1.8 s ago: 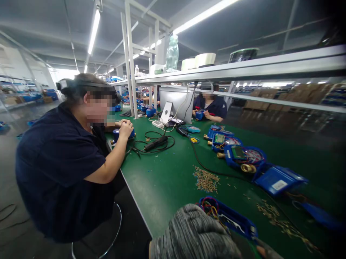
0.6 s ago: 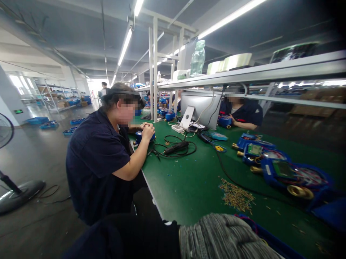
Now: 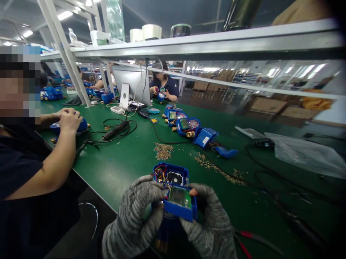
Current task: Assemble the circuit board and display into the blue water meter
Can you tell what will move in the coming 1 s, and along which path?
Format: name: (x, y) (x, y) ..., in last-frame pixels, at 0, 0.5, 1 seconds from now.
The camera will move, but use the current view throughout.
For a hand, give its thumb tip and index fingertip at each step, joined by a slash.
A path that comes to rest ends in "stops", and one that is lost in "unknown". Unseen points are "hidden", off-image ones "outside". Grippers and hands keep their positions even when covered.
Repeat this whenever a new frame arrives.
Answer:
left hand: (157, 205)/(163, 197) (169, 204)/(173, 191) (171, 202)/(176, 193)
right hand: (180, 207)/(190, 194) (180, 206)/(189, 192) outside/(255, 232)

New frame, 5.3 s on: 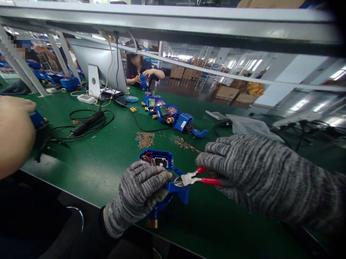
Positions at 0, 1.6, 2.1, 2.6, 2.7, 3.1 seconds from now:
red-handled cutting pliers: (197, 178) (196, 180) (196, 180) (202, 176) (202, 176) (215, 168)

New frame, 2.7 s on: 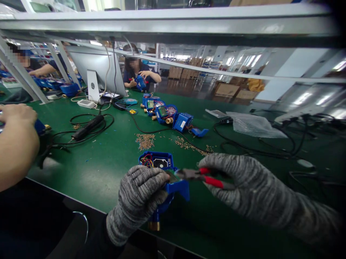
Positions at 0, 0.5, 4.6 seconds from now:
red-handled cutting pliers: (201, 176) (214, 167) (196, 181)
right hand: (211, 172)/(204, 167) (228, 170)/(215, 155) (210, 175)/(196, 168)

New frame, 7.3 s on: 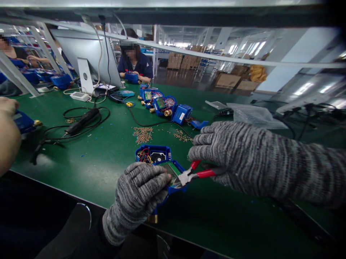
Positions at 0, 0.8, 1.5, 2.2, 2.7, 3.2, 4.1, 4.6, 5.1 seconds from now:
blue display holder with green circuit board: (173, 177) (175, 171) (153, 145) (144, 133) (133, 140) (157, 148) (154, 173) (110, 151) (135, 135)
red-handled cutting pliers: (192, 173) (213, 180) (219, 181) (219, 181) (219, 181) (219, 181) (219, 181) (219, 181) hidden
left hand: (167, 188)/(169, 179) (167, 179)/(169, 170) (143, 148)/(151, 140) (148, 139)/(153, 133) (152, 174)/(138, 136) (141, 142)/(144, 139) (120, 159)/(112, 139) (129, 154)/(122, 136) (128, 120)/(133, 124)
right hand: (207, 166)/(193, 160) (206, 180)/(208, 163) (164, 141)/(164, 133) (165, 149)/(153, 155) (143, 159)/(129, 145) (151, 154)/(160, 120) (159, 171)/(150, 151) (149, 193)/(139, 177) (160, 139)/(155, 138)

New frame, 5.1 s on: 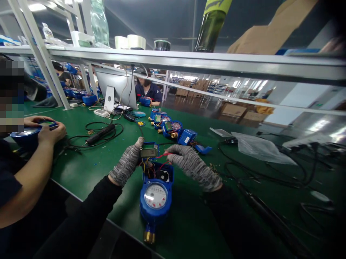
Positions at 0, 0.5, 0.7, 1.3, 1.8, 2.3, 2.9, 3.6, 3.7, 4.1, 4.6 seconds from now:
blue display holder with green circuit board: (149, 151) (146, 151) (144, 148) (150, 151) (142, 154) (136, 157) (137, 158) (136, 157) (136, 158) (139, 158) (135, 158)
left hand: (146, 139)/(148, 142) (149, 161)/(154, 150) (151, 154)/(154, 150) (160, 155)/(160, 148) (152, 154)/(151, 150) (147, 161)/(144, 154) (147, 160)/(149, 154) (145, 162)/(144, 156) (145, 162)/(143, 157) (146, 164)/(145, 158) (143, 163)/(141, 159)
right hand: (168, 157)/(164, 156) (165, 155)/(164, 157) (168, 154)/(167, 154) (170, 162)/(167, 157) (159, 162)/(156, 159) (149, 166)/(147, 165) (153, 163)/(153, 170) (154, 168)/(152, 171) (154, 168)/(152, 170) (155, 163)/(153, 167) (160, 163)/(157, 159)

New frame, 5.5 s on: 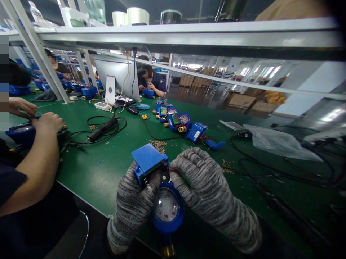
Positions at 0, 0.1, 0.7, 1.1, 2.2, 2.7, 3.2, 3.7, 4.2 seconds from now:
left hand: (159, 169)/(154, 161) (159, 168)/(153, 160) (157, 165)/(152, 158) (159, 166)/(156, 160) (152, 165)/(156, 152) (151, 159)/(159, 154) (159, 162)/(153, 148) (161, 158)/(161, 152) (158, 158)/(159, 148)
right hand: (175, 169)/(171, 168) (175, 172)/(171, 170) (176, 173)/(170, 162) (173, 170)/(170, 168) (168, 166)/(169, 167) (167, 157)/(165, 157) (173, 174)/(171, 170) (172, 162)/(172, 166) (170, 159)/(169, 160)

